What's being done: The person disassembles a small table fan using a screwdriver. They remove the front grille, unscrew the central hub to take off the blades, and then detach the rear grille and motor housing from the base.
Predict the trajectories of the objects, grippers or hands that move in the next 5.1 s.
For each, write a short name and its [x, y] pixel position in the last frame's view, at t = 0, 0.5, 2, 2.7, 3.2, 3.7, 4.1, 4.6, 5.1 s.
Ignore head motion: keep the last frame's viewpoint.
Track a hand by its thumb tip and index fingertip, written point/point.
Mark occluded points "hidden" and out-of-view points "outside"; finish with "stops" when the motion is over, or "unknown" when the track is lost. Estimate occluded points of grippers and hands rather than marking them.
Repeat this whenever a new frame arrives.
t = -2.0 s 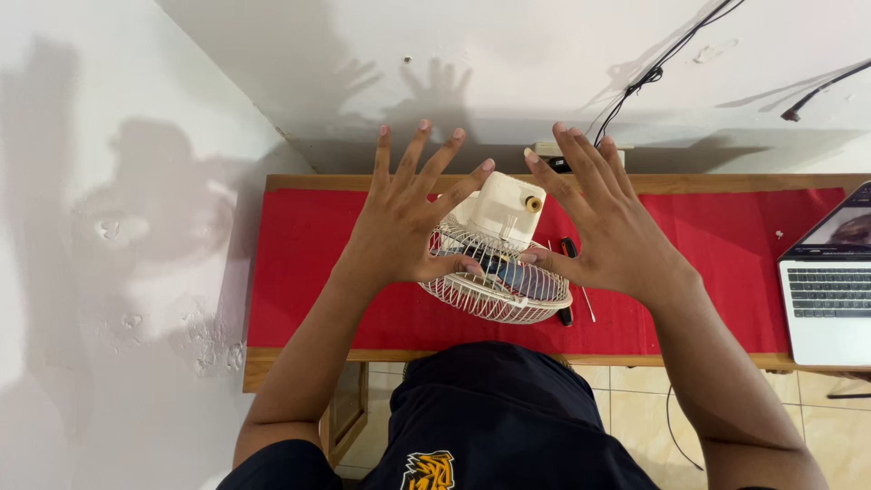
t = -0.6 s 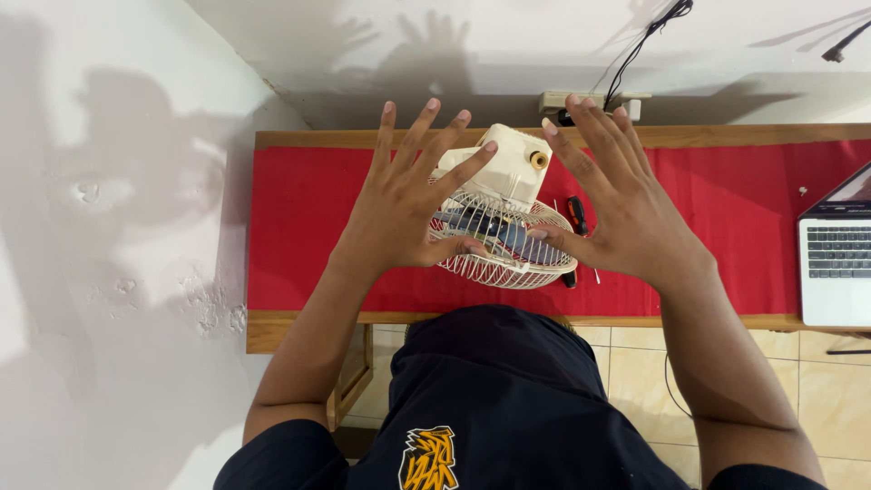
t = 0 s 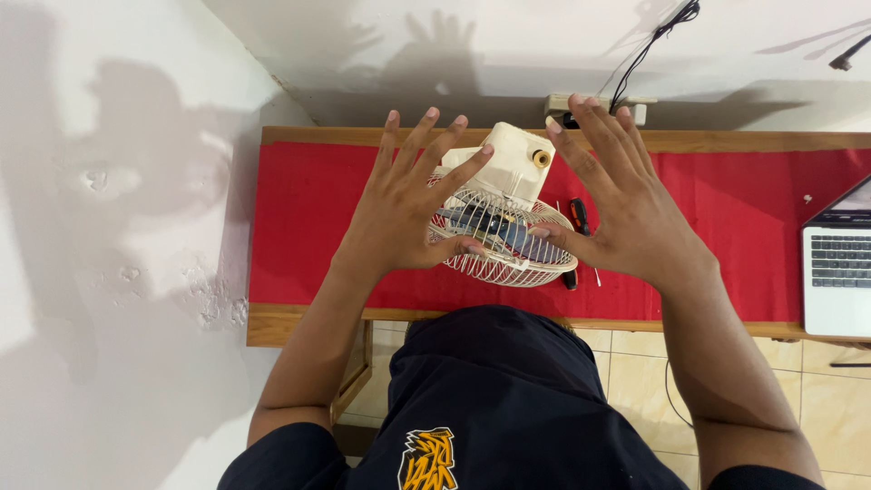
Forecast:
cream table fan with blue blades: [504, 203] [480, 198] [486, 186] [488, 181] [490, 184] [489, 186] stops
round white front grille: [498, 268] [463, 257] [468, 251] [475, 250] [475, 254] [474, 256] [473, 258] [469, 263] [466, 264]
orange and black screwdriver: [584, 229] [584, 229] [607, 200] [621, 234] [607, 251] [594, 249] [609, 241] [623, 268] [543, 269]
left hand: [484, 257]/[490, 150] [476, 288]/[474, 195] [494, 281]/[477, 190] [494, 280]/[480, 192] [494, 285]/[481, 195] [492, 284]/[481, 195] [496, 284]/[482, 198] [493, 288]/[480, 201] [493, 290]/[484, 202]
right hand: [528, 236]/[552, 124] [508, 279]/[515, 254] [599, 203]/[602, 195] [632, 215]/[633, 212] [616, 237]/[617, 222] [605, 235]/[598, 220] [620, 219]/[619, 221] [559, 286]/[568, 246] [517, 285]/[524, 259]

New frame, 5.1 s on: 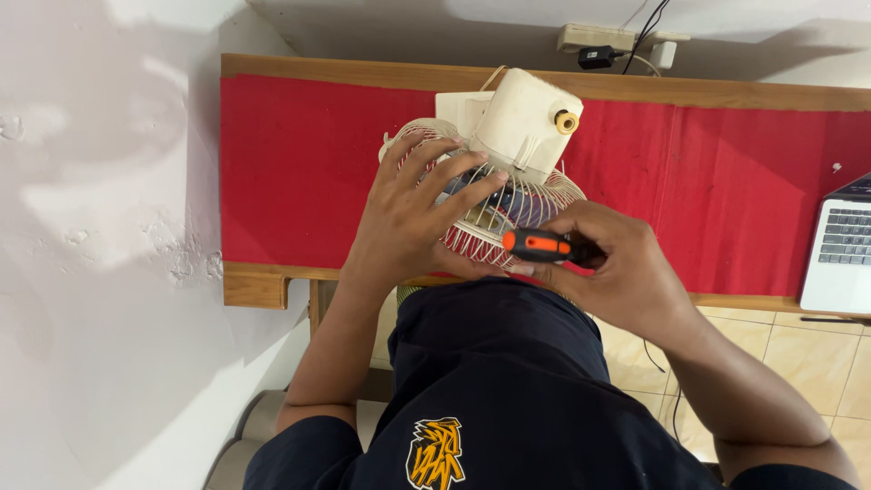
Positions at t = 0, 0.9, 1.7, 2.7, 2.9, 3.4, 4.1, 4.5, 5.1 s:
cream table fan with blue blades: [506, 163] [506, 168] [488, 172] [489, 175] [494, 176] [493, 175] [486, 183] [487, 177] [485, 187]
round white front grille: [476, 246] [477, 250] [461, 229] [419, 225] [423, 223] [423, 222] [415, 224] stops
orange and black screwdriver: [558, 249] [554, 244] [585, 93] [587, 201] [593, 211] [654, 150] [479, 111] [473, 109] [487, 135]
left hand: [504, 275]/[502, 176] [510, 277]/[506, 176] [358, 193]/[431, 164] [414, 229]/[404, 159] [441, 218]/[415, 156] [439, 222]/[429, 150] [426, 220]/[418, 154] stops
right hand: [531, 271]/[541, 241] [532, 268]/[551, 235] [563, 62]/[532, 60] [558, 176]/[542, 171] [564, 182]/[545, 179] [665, 117]/[682, 111] [486, 90]/[496, 60] [480, 96]/[480, 50] [495, 115]/[522, 86]

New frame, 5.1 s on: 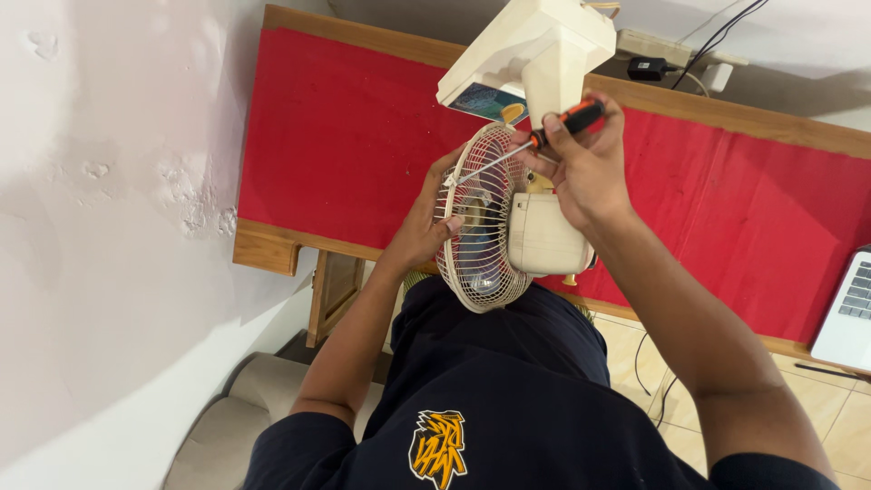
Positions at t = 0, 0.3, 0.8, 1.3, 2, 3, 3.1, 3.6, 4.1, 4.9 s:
cream table fan with blue blades: [531, 191] [539, 182] [545, 148] [547, 185] [554, 175] [563, 172] [555, 159] [520, 142] [490, 128] [504, 177]
round white front grille: [449, 218] [454, 219] [454, 225] [459, 223] [458, 214] [488, 140] [484, 131] [434, 114] [391, 107] [419, 130]
orange and black screwdriver: [539, 137] [593, 125] [475, 144] [610, 130] [616, 114] hidden hidden [578, 227] [572, 216] [559, 195]
left hand: [463, 215]/[460, 149] [470, 217]/[465, 151] [473, 219]/[460, 156] [473, 222]/[472, 151] [420, 242]/[444, 154] [410, 175]/[441, 127] [406, 156]/[440, 125] [449, 198]/[402, 107] [408, 156]/[379, 90] [434, 110]/[405, 58]
right hand: [553, 119]/[584, 94] [586, 112]/[653, 61] [444, 175]/[460, 122] [568, 125]/[594, 131] [566, 110]/[602, 106] [562, 125]/[521, 130] [560, 130]/[533, 126] [562, 146]/[543, 155] [504, 165]/[546, 110] [504, 204]/[550, 179]

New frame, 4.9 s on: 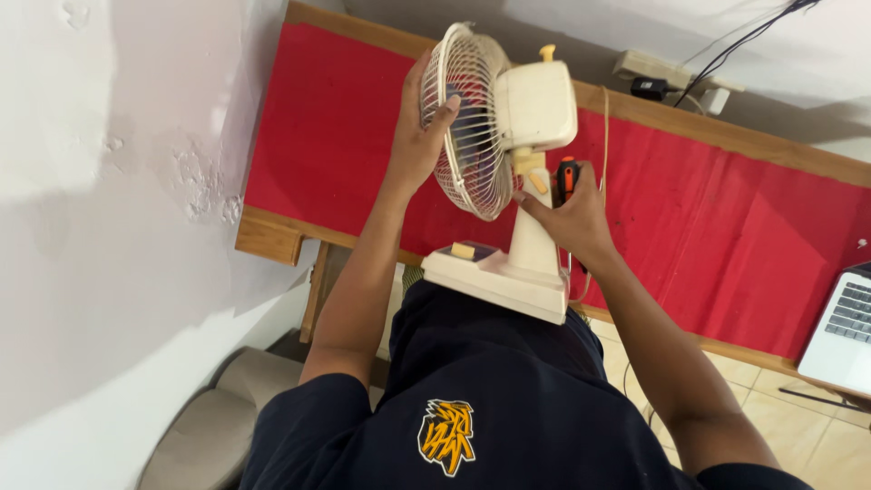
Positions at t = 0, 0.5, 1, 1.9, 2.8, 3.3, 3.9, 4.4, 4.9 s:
cream table fan with blue blades: [517, 170] [516, 165] [520, 166] [506, 166] [515, 177] [527, 170] [538, 180] [553, 181] [556, 181]
round white front grille: [438, 120] [442, 113] [440, 115] [442, 112] [452, 115] [456, 114] [446, 124] [416, 132] [417, 139]
orange and black screwdriver: [568, 191] [564, 188] [578, 175] [526, 105] [542, 65] [580, 193] [582, 202] [599, 205] [597, 208]
left hand: [456, 99]/[429, 51] [462, 97]/[437, 46] [458, 110]/[436, 54] [462, 116]/[437, 50] [471, 121]/[449, 55] [480, 123]/[454, 57] [423, 99]/[405, 58] [352, 111]/[353, 104] [438, 136]/[422, 120]
right hand: [515, 197]/[559, 175] [515, 197]/[558, 182] [546, 172]/[579, 166] [569, 47]/[542, 61] [502, 60]/[533, 53] [541, 186]/[566, 170] [537, 194]/[556, 189] [565, 200]/[582, 201] [565, 197]/[571, 201]

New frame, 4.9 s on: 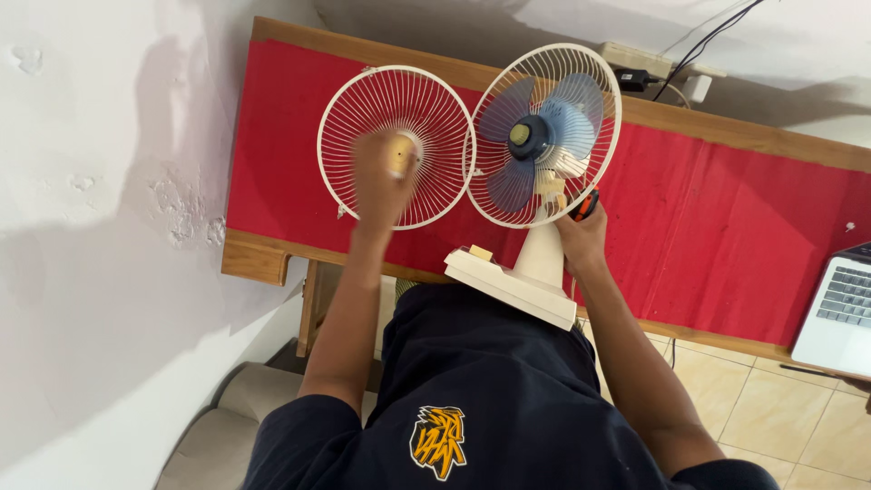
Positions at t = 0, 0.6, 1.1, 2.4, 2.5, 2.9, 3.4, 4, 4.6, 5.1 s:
cream table fan with blue blades: [542, 184] [578, 185] [575, 174] [563, 183] [565, 184] [564, 184] [561, 184] [567, 189] [545, 180] [557, 172]
orange and black screwdriver: [584, 210] [620, 216] [609, 206] [632, 214] [630, 215] [634, 225] [640, 239] stops
left hand: [420, 147]/[403, 131] [517, 168]/[482, 142] [502, 135]/[506, 122] [481, 147]/[491, 126] [482, 147]/[493, 128] [482, 148]/[491, 127] [481, 148]/[492, 126] [487, 152]/[497, 123] [467, 157]/[471, 137] unknown
right hand: [551, 199]/[558, 203] [594, 209]/[604, 216] [588, 199]/[590, 202] [622, 210]/[634, 197] [616, 210]/[629, 196] [599, 211]/[606, 194] [514, 246]/[536, 225] [517, 236]/[522, 207] [499, 234]/[505, 208] [505, 215]/[512, 189]

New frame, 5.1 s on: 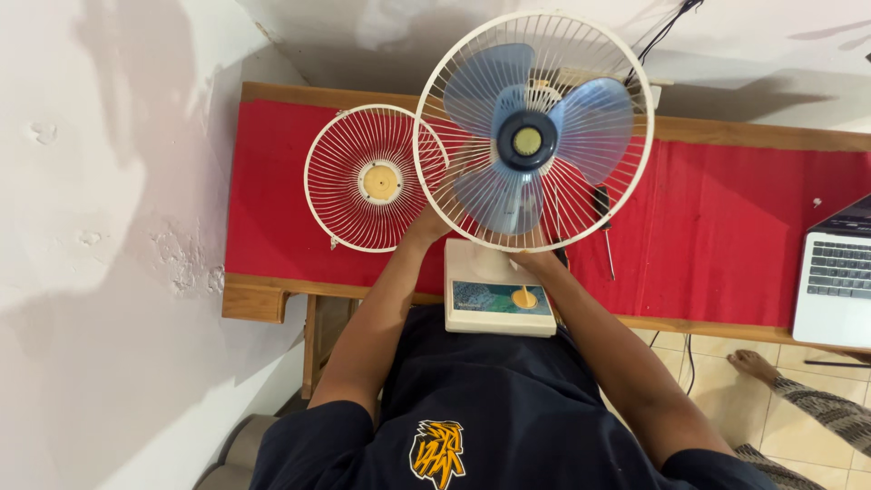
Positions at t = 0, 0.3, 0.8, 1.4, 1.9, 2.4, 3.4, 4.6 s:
cream table fan with blue blades: [521, 177] [516, 178] [519, 181] [535, 199] hidden hidden hidden hidden
right hand: [480, 223]/[484, 198] [477, 216]/[480, 191] [479, 220]/[479, 195] [487, 225]/[484, 201] [675, 192]/[683, 182] [502, 199]/[535, 180] [501, 204]/[533, 183] [494, 213]/[536, 189]

